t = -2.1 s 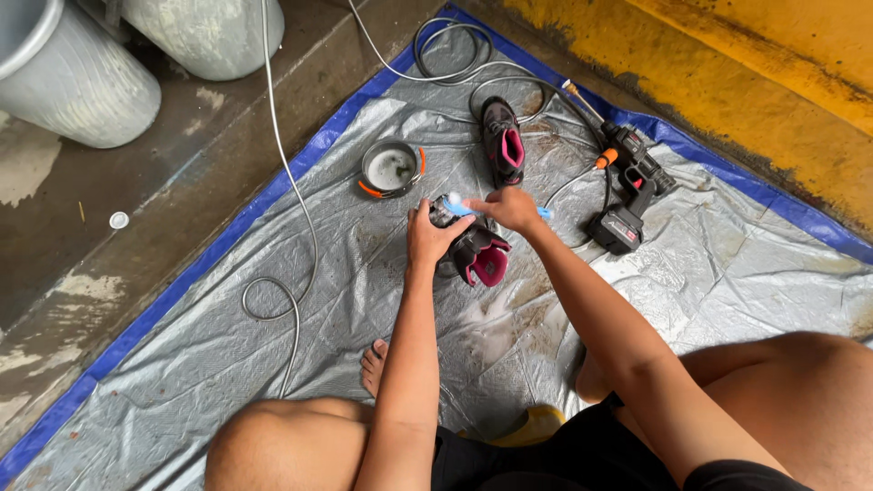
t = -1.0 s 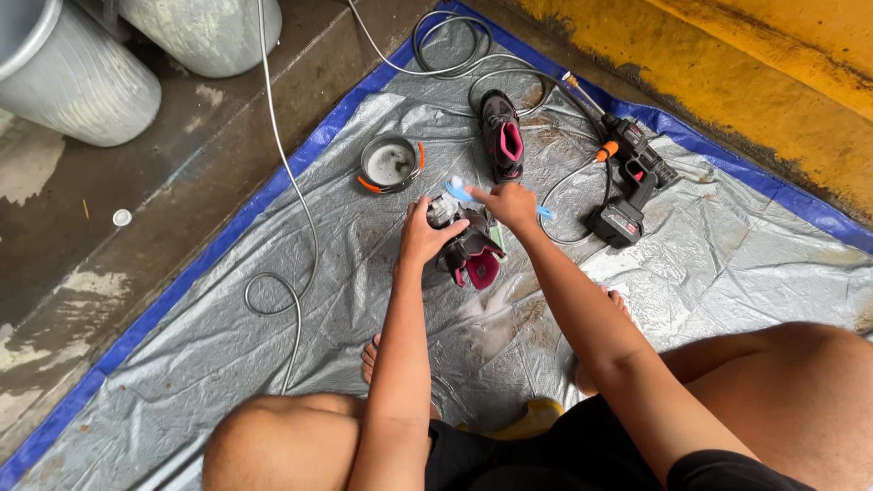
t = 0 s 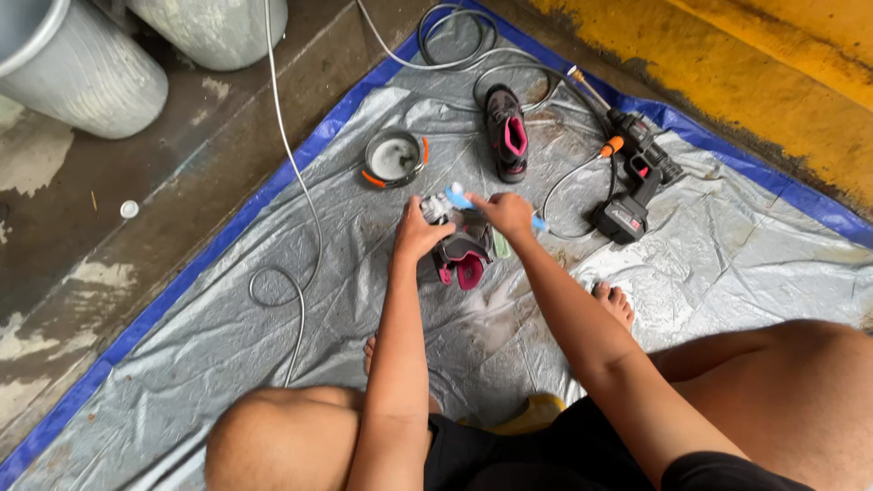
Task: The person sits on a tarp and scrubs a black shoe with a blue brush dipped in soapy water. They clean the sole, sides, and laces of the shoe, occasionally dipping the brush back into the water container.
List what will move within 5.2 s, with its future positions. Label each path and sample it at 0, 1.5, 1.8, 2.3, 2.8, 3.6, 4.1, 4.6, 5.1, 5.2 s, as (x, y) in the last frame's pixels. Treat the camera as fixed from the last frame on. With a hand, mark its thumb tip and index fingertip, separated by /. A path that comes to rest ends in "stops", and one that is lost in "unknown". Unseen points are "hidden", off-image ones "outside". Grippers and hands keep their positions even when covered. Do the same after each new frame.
black shoe with pink lining: (458, 243) (463, 245) (462, 245) (464, 242) (462, 247) (486, 232) (472, 228) (459, 224) (450, 230) (453, 232)
blue long-handled brush: (494, 210) (504, 215) (506, 214) (499, 213) (490, 211) (548, 153) (530, 208) (495, 229) (480, 246) (480, 233)
left hand: (457, 227)/(424, 205) (458, 233)/(429, 209) (460, 231)/(431, 206) (458, 228)/(431, 203) (470, 223)/(439, 198) (497, 242)/(484, 204) (496, 233)/(476, 187) (464, 232)/(456, 199) (451, 245)/(443, 207) (451, 244)/(441, 207)
right hand: (467, 194)/(487, 215) (475, 210)/(497, 215) (478, 211)/(503, 216) (473, 203)/(491, 216) (464, 202)/(484, 213) (500, 180)/(543, 167) (498, 187)/(506, 208) (471, 206)/(482, 228) (460, 222)/(470, 248) (455, 214)/(469, 239)

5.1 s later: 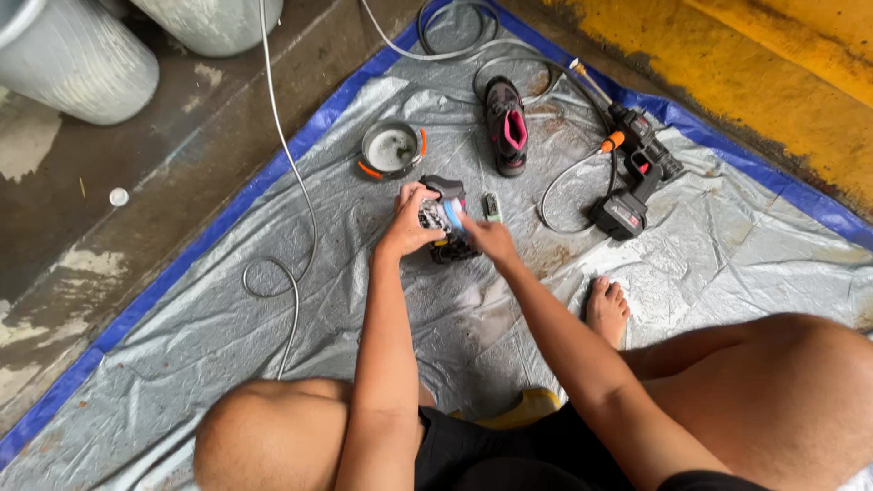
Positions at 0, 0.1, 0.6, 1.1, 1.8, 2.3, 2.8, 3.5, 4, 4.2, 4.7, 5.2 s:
black shoe with pink lining: (445, 221) (447, 223) (436, 218) (433, 210) (432, 213) (430, 215) (432, 222) (432, 216) (429, 215) (431, 226) (441, 251) (442, 247)
blue long-handled brush: (475, 237) (475, 225) (471, 206) (481, 246) (473, 239) (469, 238) (483, 199) (473, 242) (472, 245) (495, 254) (493, 199) (505, 195)
left hand: (445, 236)/(437, 197) (445, 235)/(436, 197) (442, 232)/(427, 195) (440, 225)/(430, 188) (442, 223)/(428, 189) (404, 182)/(425, 189) (391, 180)/(425, 189) (435, 216)/(424, 188) (432, 203)/(414, 174) (432, 207)/(418, 182) (419, 205)/(428, 195) (438, 239)/(436, 197)
right hand: (455, 213)/(464, 239) (450, 204)/(464, 230) (433, 196)/(463, 215) (462, 229)/(474, 253) (450, 213)/(455, 234) (452, 218)/(456, 238) (437, 202)/(473, 211) (452, 223)/(460, 248) (456, 226)/(462, 252) (469, 235)/(481, 256) (451, 208)/(476, 203) (467, 198)/(490, 196)

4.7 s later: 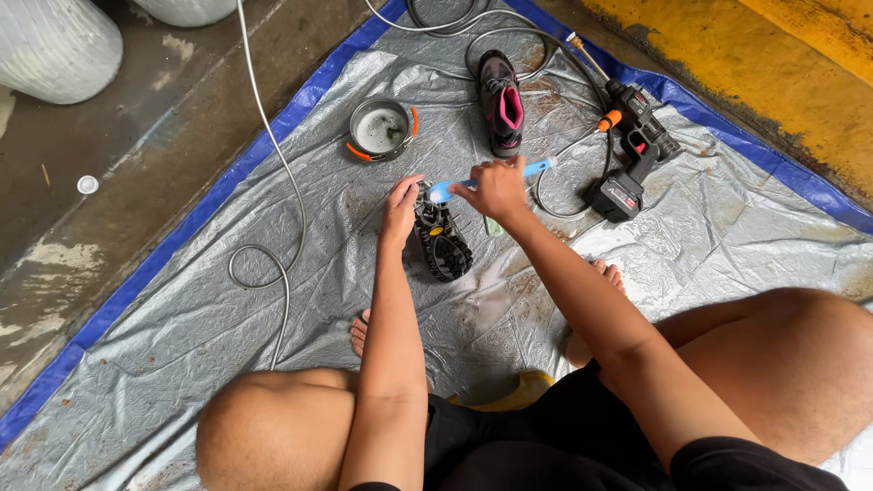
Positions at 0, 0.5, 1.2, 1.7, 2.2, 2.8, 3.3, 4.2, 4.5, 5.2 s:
black shoe with pink lining: (439, 233) (440, 228) (441, 226) (441, 222) (449, 220) stops
blue long-handled brush: (492, 179) (504, 175) (497, 177) (477, 196) (501, 170) (494, 180) (481, 198) (486, 210) (502, 187) (495, 209)
left hand: (416, 185)/(425, 175) (436, 220)/(433, 178) (435, 184)/(437, 172) (437, 183)/(434, 171) (439, 179)/(438, 166) (455, 188)/(451, 169) stops
right hand: (450, 188)/(475, 183) (465, 178)/(488, 175) (451, 197)/(474, 186) (441, 224)/(460, 212) (456, 193)/(477, 180) (456, 209)/(476, 191) (441, 219)/(462, 207) (452, 231)/(474, 216) (466, 211)/(489, 193) (463, 229)/(484, 210)

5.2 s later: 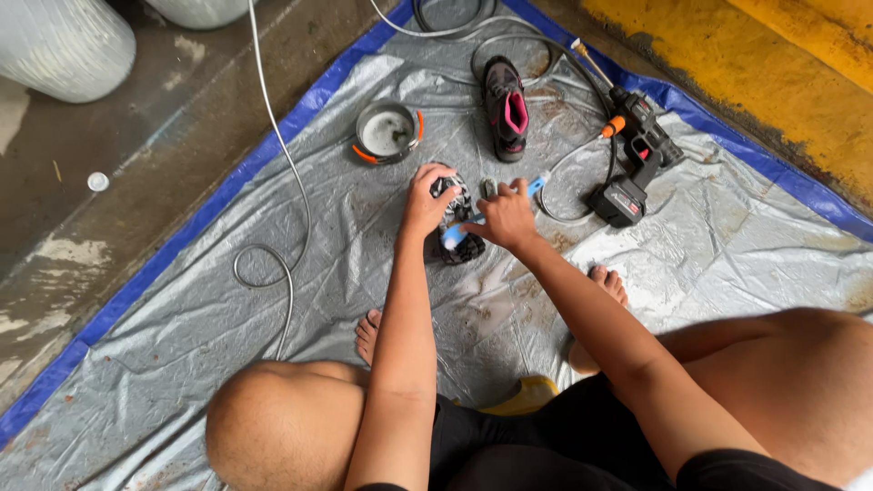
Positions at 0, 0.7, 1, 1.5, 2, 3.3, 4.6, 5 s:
blue long-handled brush: (495, 209) (519, 182) (511, 198) (505, 218) (501, 211) (499, 207) (495, 206) (505, 192)
right hand: (463, 228)/(485, 210) (479, 201)/(505, 187) (471, 211)/(496, 201) (470, 231)/(493, 225) (463, 232)/(488, 219) (460, 223)/(484, 212) (455, 226)/(480, 215) (465, 217)/(487, 200)

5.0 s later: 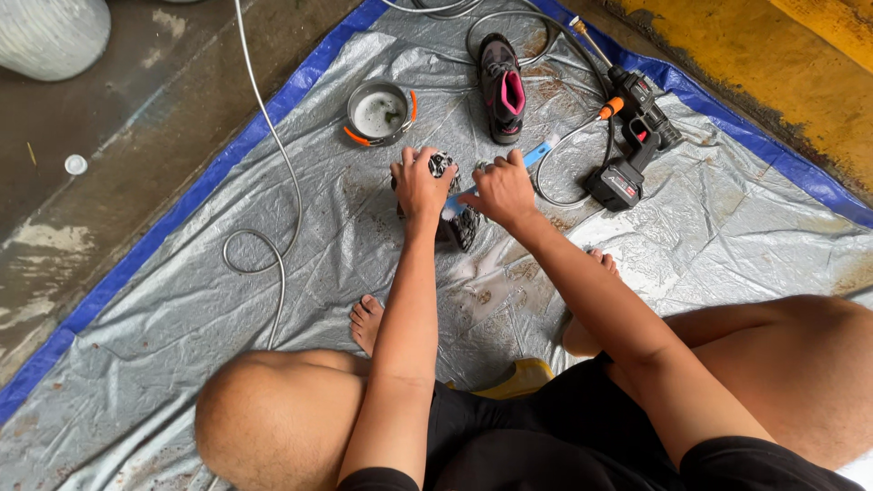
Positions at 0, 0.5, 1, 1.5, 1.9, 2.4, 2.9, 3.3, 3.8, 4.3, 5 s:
black shoe with pink lining: (449, 202) (451, 202) (454, 203) (449, 205) (453, 211) (459, 211) (424, 206) (438, 189) (430, 199) (416, 200) (418, 185)
blue long-handled brush: (501, 175) (497, 195) (501, 194) (498, 190) (494, 174) (527, 161) (502, 211) (483, 167) (475, 180) (476, 190) (415, 119)
left hand: (454, 167)/(434, 157) (456, 171)/(440, 153) (458, 175)/(448, 152) (428, 165)/(445, 152) (434, 159)/(456, 153) (449, 164)/(466, 155) (399, 180)/(385, 168) (416, 215)/(402, 209) (430, 186)/(413, 180) (401, 182)/(385, 191) (398, 176)/(389, 172)
right hand: (459, 201)/(482, 184) (460, 211)/(484, 201) (466, 217)/(490, 207) (458, 201)/(486, 193) (450, 184)/(478, 180) (485, 169)/(514, 169) (476, 194)/(496, 211) (443, 170)/(456, 164) (457, 168)/(456, 166) (470, 185)/(466, 167) (405, 124)/(410, 129)

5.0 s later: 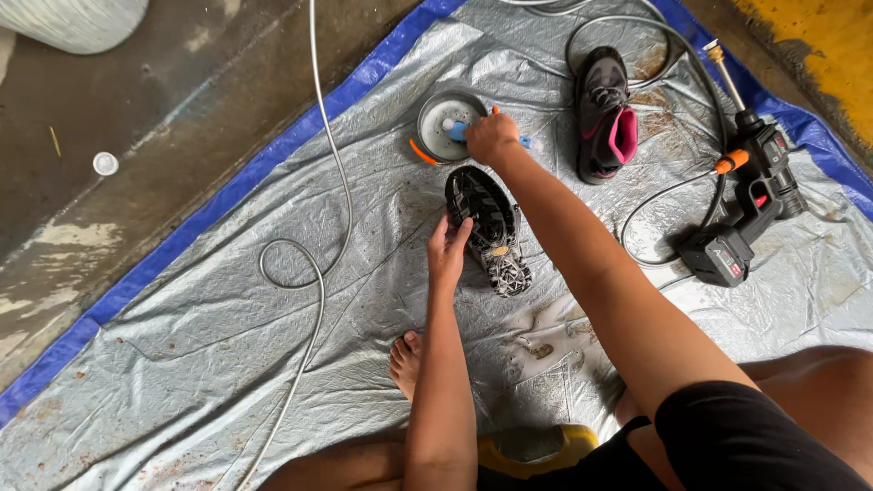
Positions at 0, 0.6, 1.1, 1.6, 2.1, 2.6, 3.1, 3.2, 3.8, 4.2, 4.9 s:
black shoe with pink lining: (488, 229) (501, 229) (505, 222) (508, 220) (513, 223) (526, 238) (529, 246) (528, 245) (538, 253) (535, 262) (526, 243)
blue long-handled brush: (488, 136) (563, 192) (599, 231) (579, 233) (563, 253) (590, 262) (606, 260) (603, 251) (611, 232) (620, 230) (574, 253)
left hand: (469, 218)/(457, 206) (492, 219)/(471, 208) (498, 213)/(475, 198) (503, 208)/(474, 195) (519, 219)/(487, 206) (535, 222)/(498, 180) (535, 230)/(498, 183) (536, 232)/(502, 179) (542, 244)/(528, 183) (534, 254)/(531, 195) (528, 233)/(535, 188)
right hand: (477, 142)/(480, 145) (541, 197)/(539, 188) (548, 231)/(571, 230) (536, 243)/(555, 238) (523, 265)/(542, 256) (543, 265)/(567, 262) (558, 270)/(582, 262) (556, 255)/(583, 249) (564, 254)/(591, 238) (573, 255)/(604, 239) (528, 267)/(562, 259)

